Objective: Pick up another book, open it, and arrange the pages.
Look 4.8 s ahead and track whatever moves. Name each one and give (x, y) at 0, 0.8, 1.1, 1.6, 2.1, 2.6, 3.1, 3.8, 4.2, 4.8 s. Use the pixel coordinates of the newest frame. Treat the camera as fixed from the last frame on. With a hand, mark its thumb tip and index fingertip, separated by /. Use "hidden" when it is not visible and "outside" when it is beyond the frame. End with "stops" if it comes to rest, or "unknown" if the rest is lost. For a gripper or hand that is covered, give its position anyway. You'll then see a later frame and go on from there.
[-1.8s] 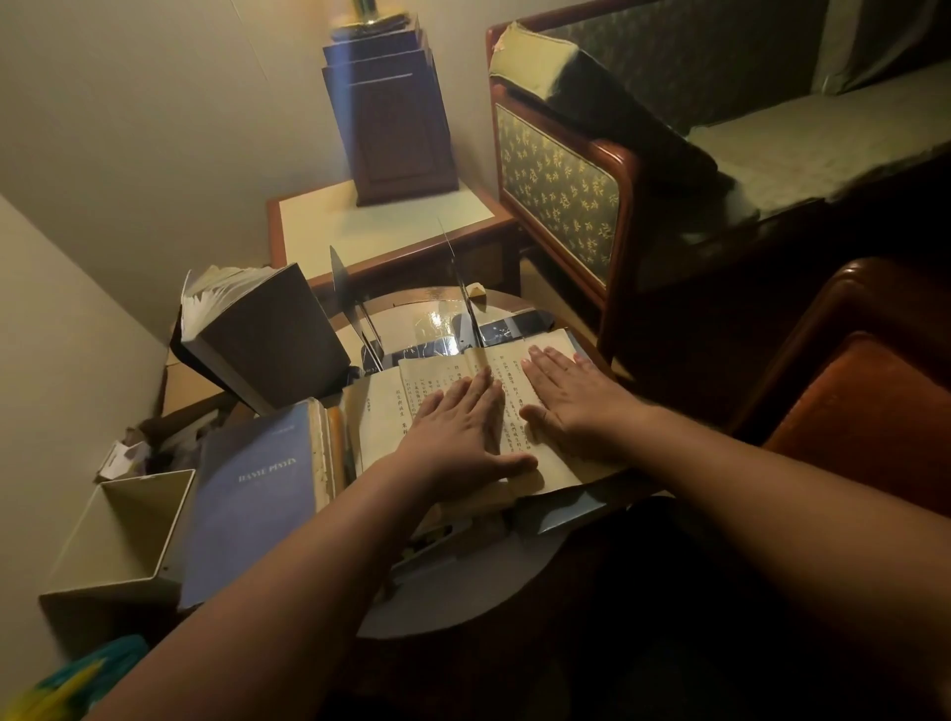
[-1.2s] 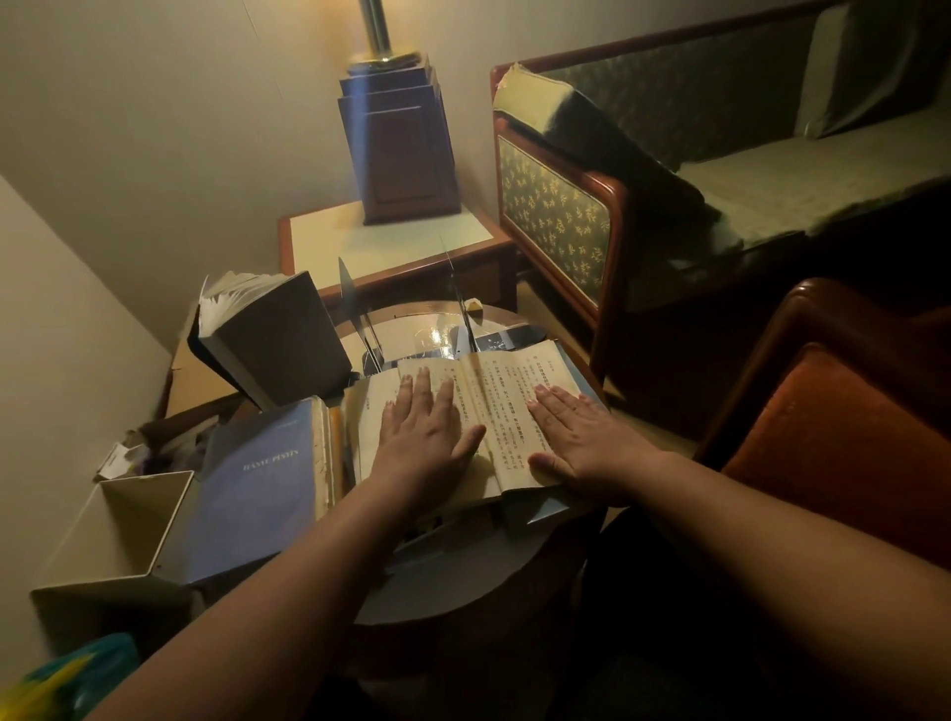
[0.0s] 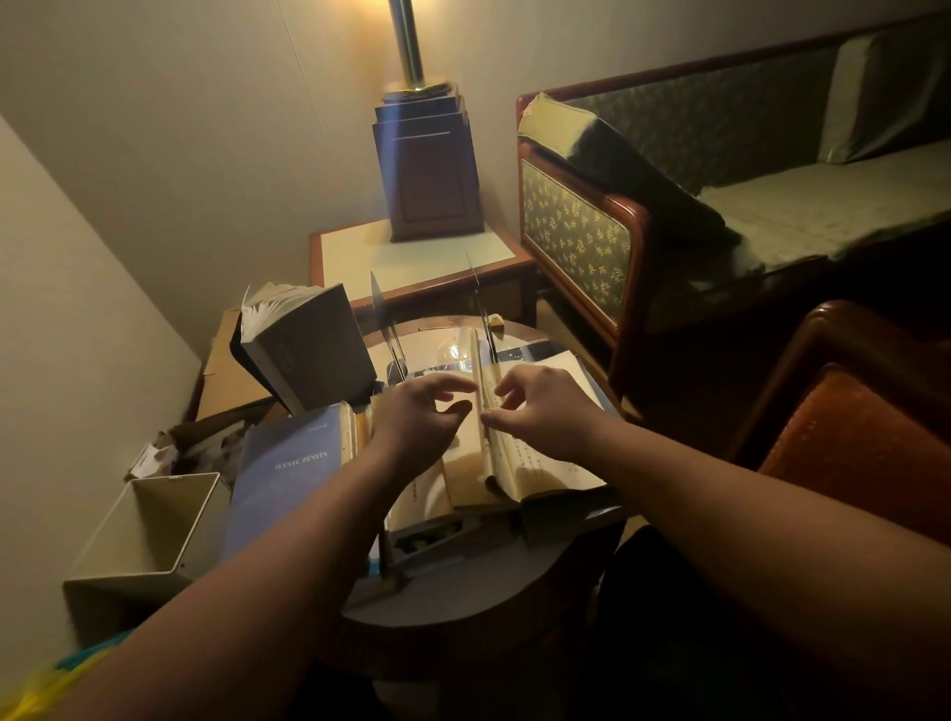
blue illustrated paperback: (487, 436) (498, 431) (499, 439) (495, 439) (506, 433) stops
left hand: (469, 404)/(476, 385) (458, 426)/(466, 393) (460, 430)/(464, 403) (460, 431)/(464, 403) (523, 429)/(515, 369) (539, 465)/(524, 396) (540, 469)/(517, 385) (546, 478)/(519, 390) stops
right hand: (478, 413)/(494, 392) (538, 414)/(530, 385) (539, 435)/(531, 416) (500, 445)/(519, 414) (581, 416)/(579, 362) (558, 455)/(546, 408) (537, 475)/(553, 417) (513, 392)/(530, 357) (544, 458)/(553, 406) (525, 413)/(541, 374)

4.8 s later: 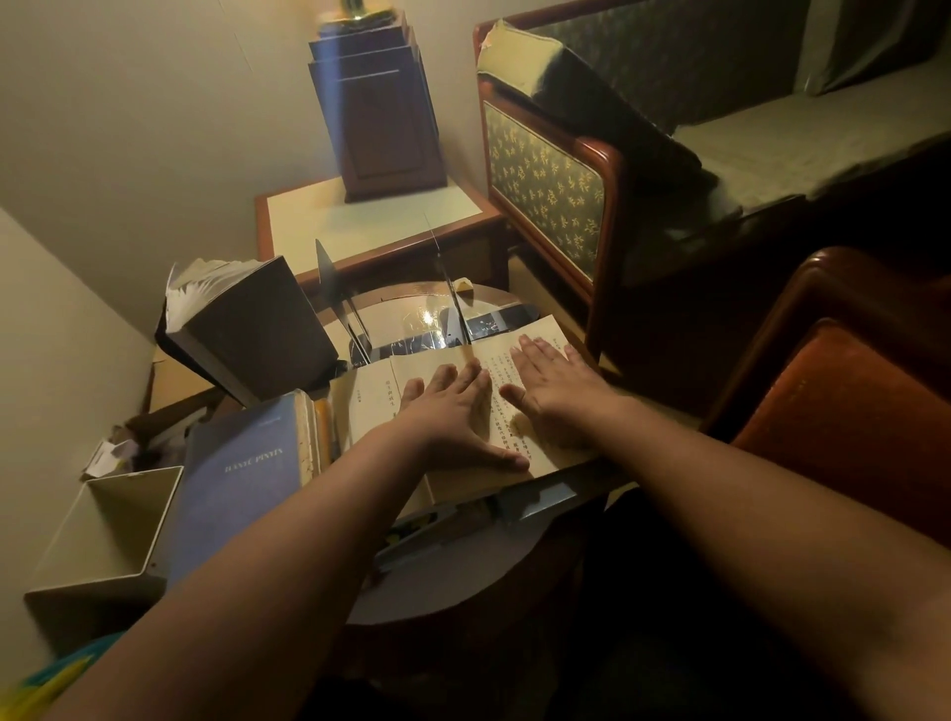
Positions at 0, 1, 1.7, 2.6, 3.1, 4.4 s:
left hand: (523, 459)/(489, 364) (481, 429)/(451, 370) (427, 410)/(422, 378) (458, 413)/(462, 385) (441, 427)/(447, 409) (518, 457)/(506, 388)
right hand: (498, 388)/(514, 343) (548, 447)/(543, 388) (546, 449)/(540, 388) (530, 399)/(522, 388) (506, 423)/(500, 412) (541, 448)/(516, 395)

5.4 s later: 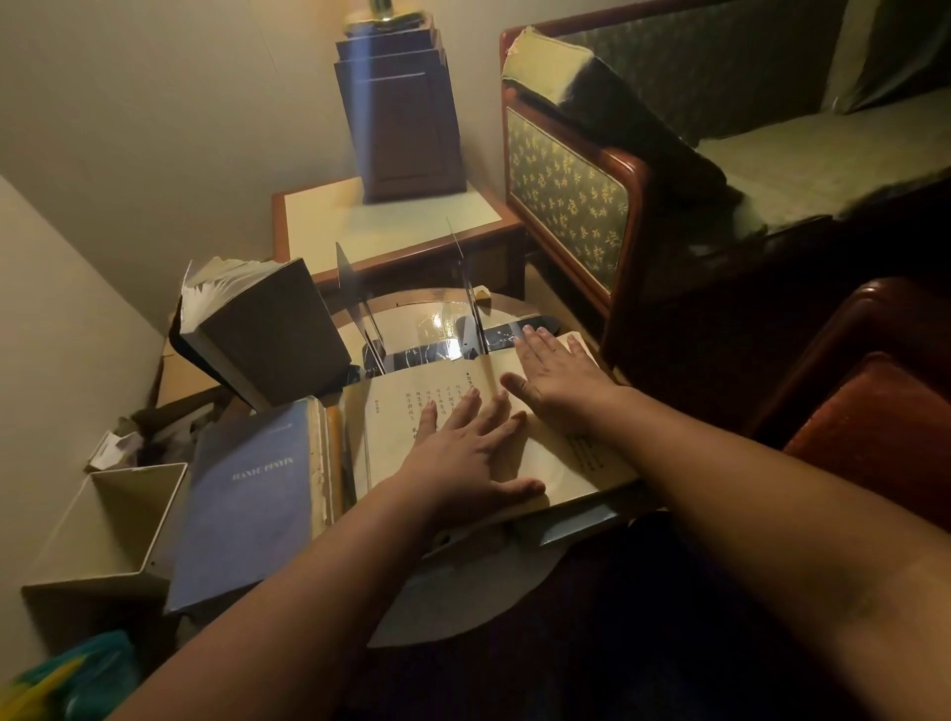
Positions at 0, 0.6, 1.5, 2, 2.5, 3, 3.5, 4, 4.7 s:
blue illustrated paperback: (498, 431) (502, 433) (492, 430) (497, 435) (492, 439) (495, 444) (490, 443) (519, 440) (567, 422)
left hand: (537, 482)/(525, 405) (539, 485)/(525, 403) (539, 483)/(523, 402) (536, 483)/(519, 401) (439, 410)/(416, 362) (428, 394)/(407, 359) (369, 375)/(375, 348) (415, 311)/(415, 301) (526, 425)/(495, 355)
right hand: (500, 378)/(516, 334) (557, 486)/(559, 411) (509, 378)/(527, 330) (530, 437)/(540, 379) (542, 458)/(552, 391) (539, 460)/(546, 391) (536, 467)/(534, 393) (445, 370)/(459, 360) (604, 369)/(585, 335)

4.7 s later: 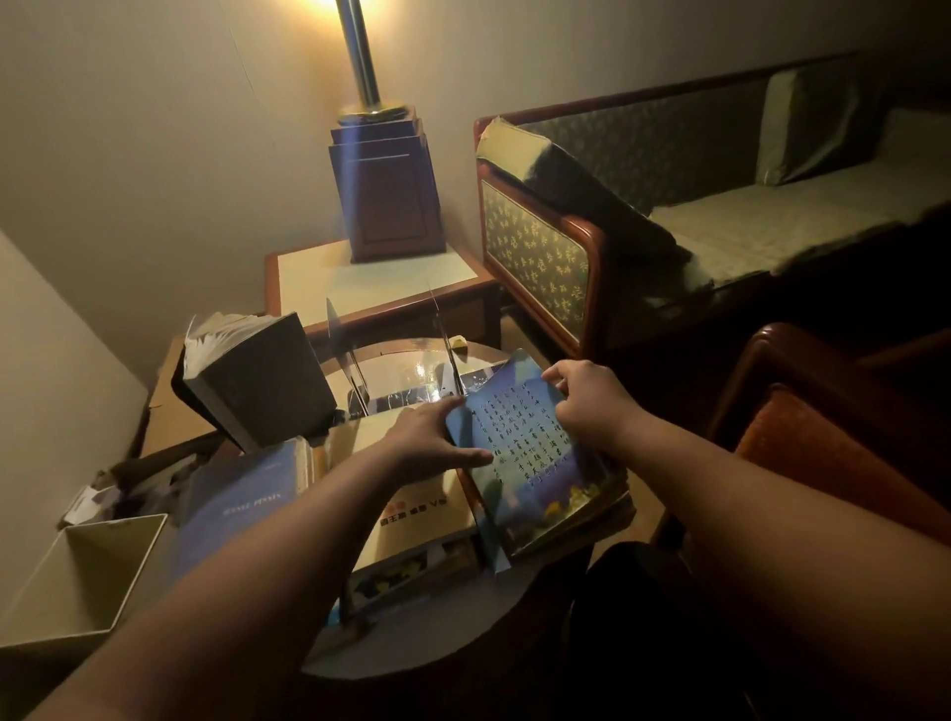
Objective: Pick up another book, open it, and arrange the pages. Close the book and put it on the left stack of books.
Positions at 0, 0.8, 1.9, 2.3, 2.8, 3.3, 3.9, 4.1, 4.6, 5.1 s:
blue illustrated paperback: (532, 453) (515, 460) (259, 407) (251, 346) (261, 362) (266, 375) (258, 369) (249, 366) (233, 370) (245, 380)
left hand: (495, 456)/(468, 395) (480, 432)/(464, 408) (212, 394)/(185, 328) (210, 331)/(177, 273) (232, 359)/(218, 309) (242, 384)/(218, 334) (244, 360)/(226, 319) (250, 358)/(236, 320) (249, 386)/(212, 311) (255, 399)/(211, 311)
right hand: (561, 404)/(545, 375) (520, 445)/(516, 419) (493, 456)/(492, 417) (491, 450)/(493, 406) (492, 452)/(492, 410) (478, 456)/(475, 415) (252, 355)/(287, 349) (246, 358)/(272, 356) (231, 364)/(251, 357) (284, 390)/(290, 406)

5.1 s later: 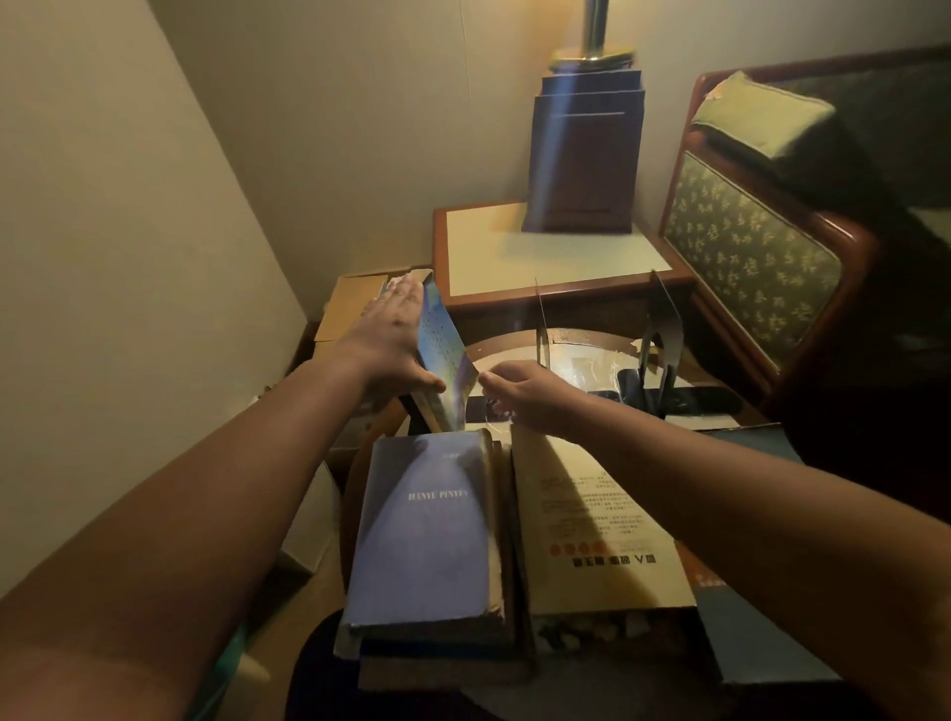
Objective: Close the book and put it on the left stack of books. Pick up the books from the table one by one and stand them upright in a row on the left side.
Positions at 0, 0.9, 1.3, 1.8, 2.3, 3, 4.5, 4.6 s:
gray-blue and orange book: (758, 572) (770, 558) (775, 569) (784, 569) (810, 575) (878, 542) (784, 449) (784, 446)
right hand: (480, 376)/(479, 394) (712, 480)/(744, 428) (678, 476)/(677, 416) (670, 476)/(672, 423) (681, 522)/(662, 450) (686, 508)/(680, 448) (744, 364)/(756, 304) (740, 357)/(739, 297)

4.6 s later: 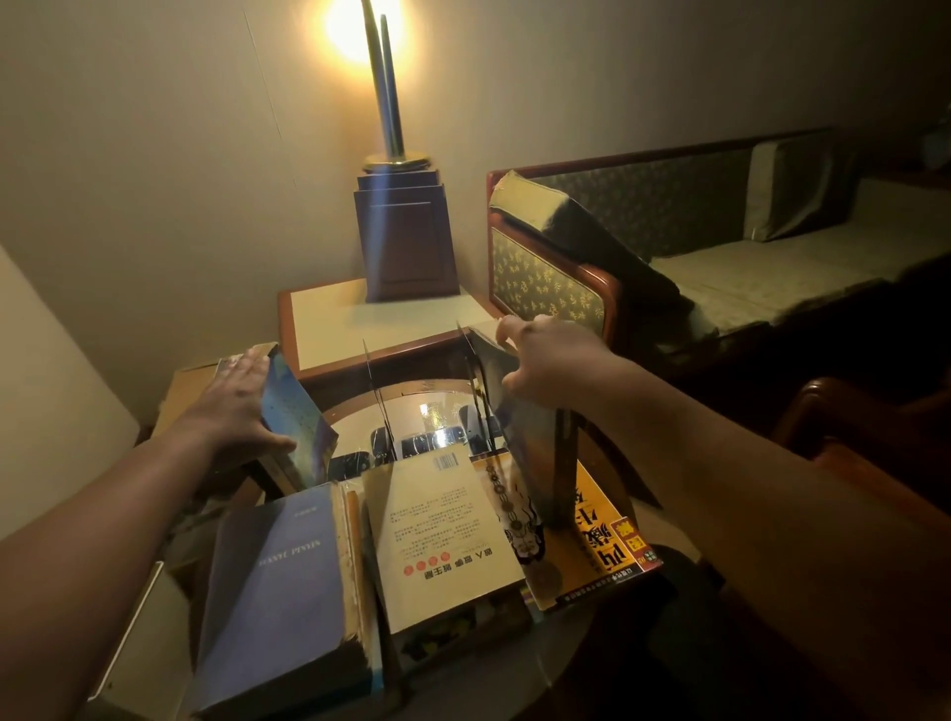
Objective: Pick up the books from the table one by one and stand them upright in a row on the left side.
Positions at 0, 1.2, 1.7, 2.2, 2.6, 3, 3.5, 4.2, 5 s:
blue illustrated paperback: (296, 419) hidden (286, 410) (275, 429) (260, 455) hidden hidden hidden hidden
gray-blue and orange book: (526, 424) hidden (309, 334) (302, 391) (284, 412) (291, 411) (298, 412) stops
cream paperback with red dots: (441, 535) (441, 535) (441, 535) (441, 535) (441, 535) (441, 535) (448, 537) (467, 529) (481, 544)

